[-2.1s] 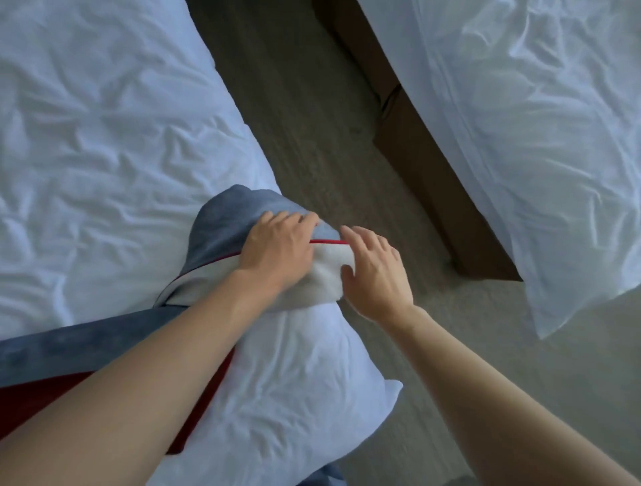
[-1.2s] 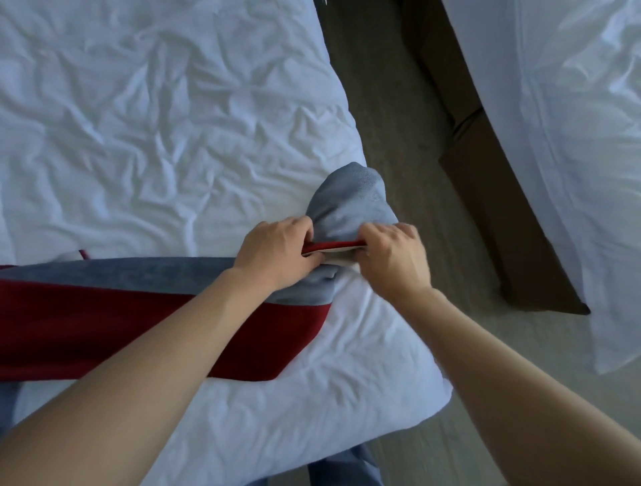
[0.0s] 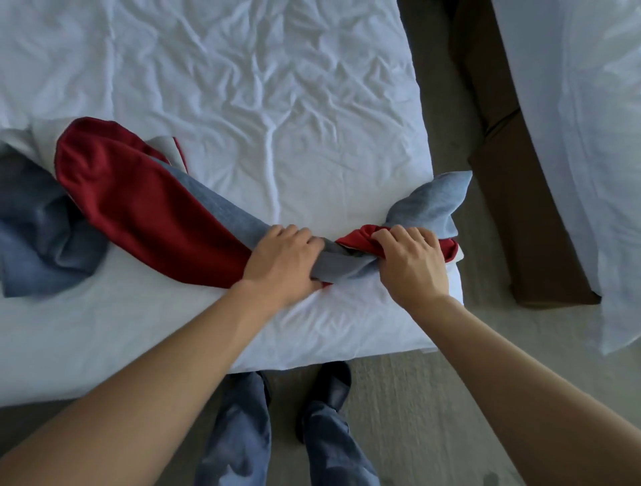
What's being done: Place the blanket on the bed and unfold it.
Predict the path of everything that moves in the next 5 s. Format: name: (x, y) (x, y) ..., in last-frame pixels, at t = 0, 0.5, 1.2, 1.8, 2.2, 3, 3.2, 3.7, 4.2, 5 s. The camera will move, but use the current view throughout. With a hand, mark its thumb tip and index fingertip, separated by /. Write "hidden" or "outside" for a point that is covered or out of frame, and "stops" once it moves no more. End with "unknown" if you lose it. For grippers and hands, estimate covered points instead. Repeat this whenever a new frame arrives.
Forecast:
blue, red and grey striped blanket: (205, 235) (194, 229) (190, 143) (216, 179) (198, 159) (213, 203) (219, 245) (229, 242) (188, 222) (146, 248)
left hand: (320, 274)/(312, 248) (280, 259)/(290, 247) (253, 112)/(268, 114) (263, 229)/(265, 218) (276, 170)/(271, 173) (277, 245)/(283, 244) (283, 295)/(290, 292) (207, 243)/(214, 225) (157, 215)/(154, 198) (107, 241)/(111, 236)
right hand: (394, 253)/(383, 240) (324, 277)/(314, 246) (316, 148)/(309, 132) (299, 238)/(297, 229) (321, 180)/(320, 168) (349, 261)/(343, 260) (359, 302)/(354, 299) (244, 274)/(255, 260) (202, 223)/(211, 212) (151, 255)/(170, 259)

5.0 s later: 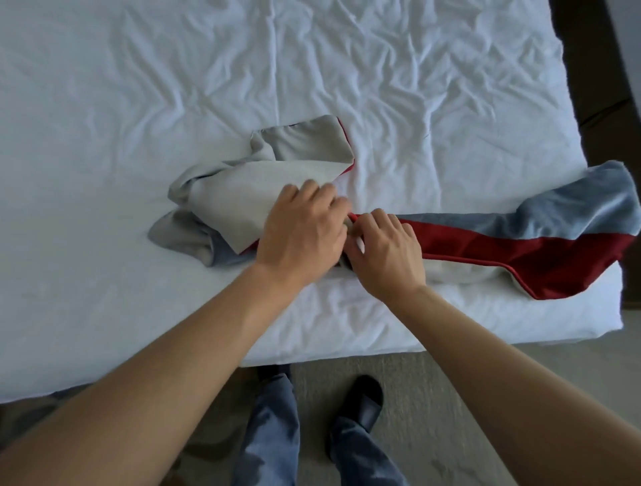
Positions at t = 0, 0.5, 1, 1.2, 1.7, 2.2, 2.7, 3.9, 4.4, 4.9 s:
blue, red and grey striped blanket: (353, 222) (308, 232) (340, 236) (352, 240) (361, 243) (329, 241) (341, 236) (279, 198) (257, 210) (266, 214)
left hand: (329, 213)/(327, 208) (267, 211)/(272, 204) (193, 260)/(189, 247) (244, 240)/(240, 211) (193, 182)/(200, 180) (68, 257)/(52, 251) (246, 206)/(245, 190) (141, 120)/(145, 111) (145, 161)/(134, 178) (171, 189)/(164, 177)
right hand: (349, 230)/(362, 235) (323, 248)/(320, 242) (302, 264)/(313, 260) (298, 251)/(307, 247) (306, 255)/(305, 236) (281, 241)/(271, 215) (281, 220)/(272, 207) (303, 179)/(287, 154) (265, 190)/(280, 189) (276, 216)/(278, 202)

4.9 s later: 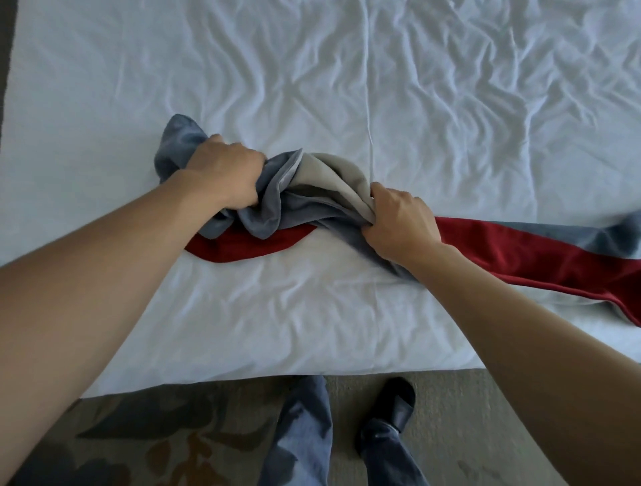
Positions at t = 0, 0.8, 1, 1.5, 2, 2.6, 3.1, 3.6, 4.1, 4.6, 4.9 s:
blue, red and grey striped blanket: (361, 218) (429, 235) (431, 234) (427, 223) (426, 224) (388, 252) (367, 257) (251, 235) (230, 226) (306, 210) (272, 224)
left hand: (257, 185)/(251, 172) (264, 209)/(252, 143) (254, 179)/(249, 159) (232, 217)/(234, 168) (256, 167)/(274, 160) (175, 309)/(171, 299) (141, 207)/(124, 191) (107, 156)/(88, 155) (102, 119)/(113, 92) (189, 95)/(178, 91) (78, 85)/(64, 76)
right hand: (371, 222)/(376, 207) (337, 239)/(353, 182) (362, 219)/(356, 198) (351, 225)/(345, 182) (365, 257)/(361, 221) (391, 300)/(391, 294) (265, 229)/(268, 214) (155, 128)/(180, 120) (178, 132)/(165, 105) (242, 99)/(235, 68) (211, 128)/(199, 122)

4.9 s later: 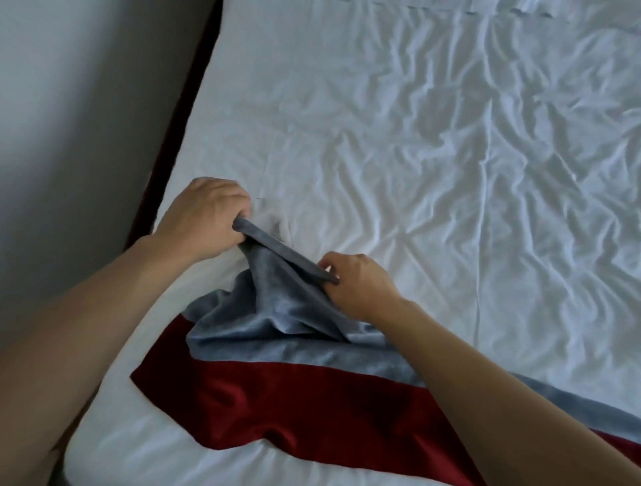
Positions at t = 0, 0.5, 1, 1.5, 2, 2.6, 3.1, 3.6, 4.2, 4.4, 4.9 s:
blue, red and grey striped blanket: (381, 396) (307, 363) (279, 348) (323, 348) (354, 360) (336, 359) (214, 343) (166, 323) (231, 346) (304, 360) (440, 401)
left hand: (234, 232)/(229, 230) (258, 198)/(242, 194) (255, 212)/(258, 206) (277, 246)/(273, 246) (278, 266)/(280, 270) (226, 281)/(215, 287) (111, 305)/(106, 320) (66, 303)/(58, 323) (211, 242)/(214, 227) (297, 265)/(303, 265) (373, 333)/(365, 335)
right hand: (332, 276)/(320, 265) (274, 228)/(287, 230) (267, 207)/(252, 176) (354, 208)/(355, 206) (371, 213)/(364, 216) (304, 205)/(302, 210) (174, 221)/(177, 227) (109, 210)/(116, 214) (243, 225)/(239, 200) (346, 273)/(347, 255) (452, 341)/(467, 354)

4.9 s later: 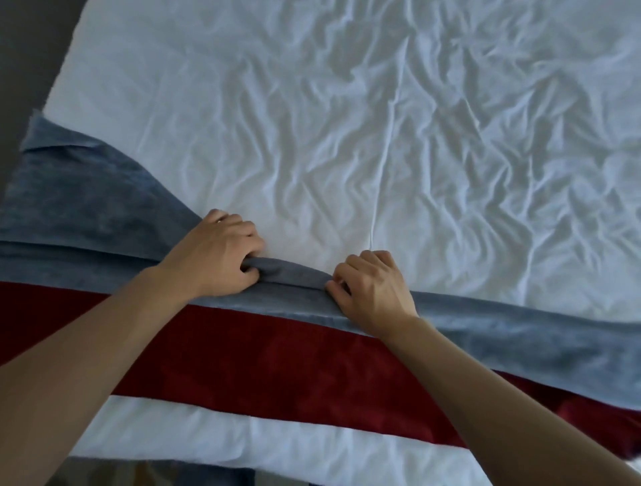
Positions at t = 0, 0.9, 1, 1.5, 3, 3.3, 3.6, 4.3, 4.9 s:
blue, red and grey striped blanket: (316, 331) (289, 354) (285, 354) (292, 342) (459, 329) (444, 331) (465, 341) (572, 373) (610, 380)
left hand: (256, 266)/(245, 267) (258, 302)/(255, 293) (266, 305)/(263, 296) (299, 269)/(292, 269) (495, 243)/(499, 237) (474, 222)/(483, 231) (535, 254)/(539, 260) (632, 293)/(635, 293) outside
right hand: (336, 275)/(349, 288) (319, 341)/(324, 325) (318, 339)/(322, 313) (314, 283)/(316, 263) (557, 265)/(542, 258) (590, 291)/(579, 282) (615, 305)/(605, 297) outside outside

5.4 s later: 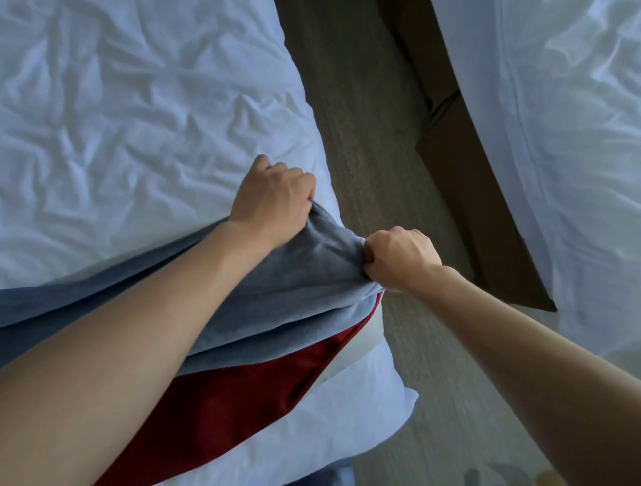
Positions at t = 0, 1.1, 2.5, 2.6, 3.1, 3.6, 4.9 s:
blue, red and grey striped blanket: (220, 346) (257, 329) (244, 333) (246, 333) (234, 343) (71, 388) outside
left hand: (303, 192)/(302, 197) (354, 207)/(338, 209) (307, 162)/(320, 169) (301, 155)/(314, 161) (280, 176)/(274, 165) (67, 298)/(61, 285) outside
right hand: (372, 255)/(373, 258) (353, 258)/(362, 280) (413, 373)/(412, 371) (418, 378)/(418, 376) (332, 233)/(337, 232) (111, 279)/(111, 269) (48, 244)/(47, 242)

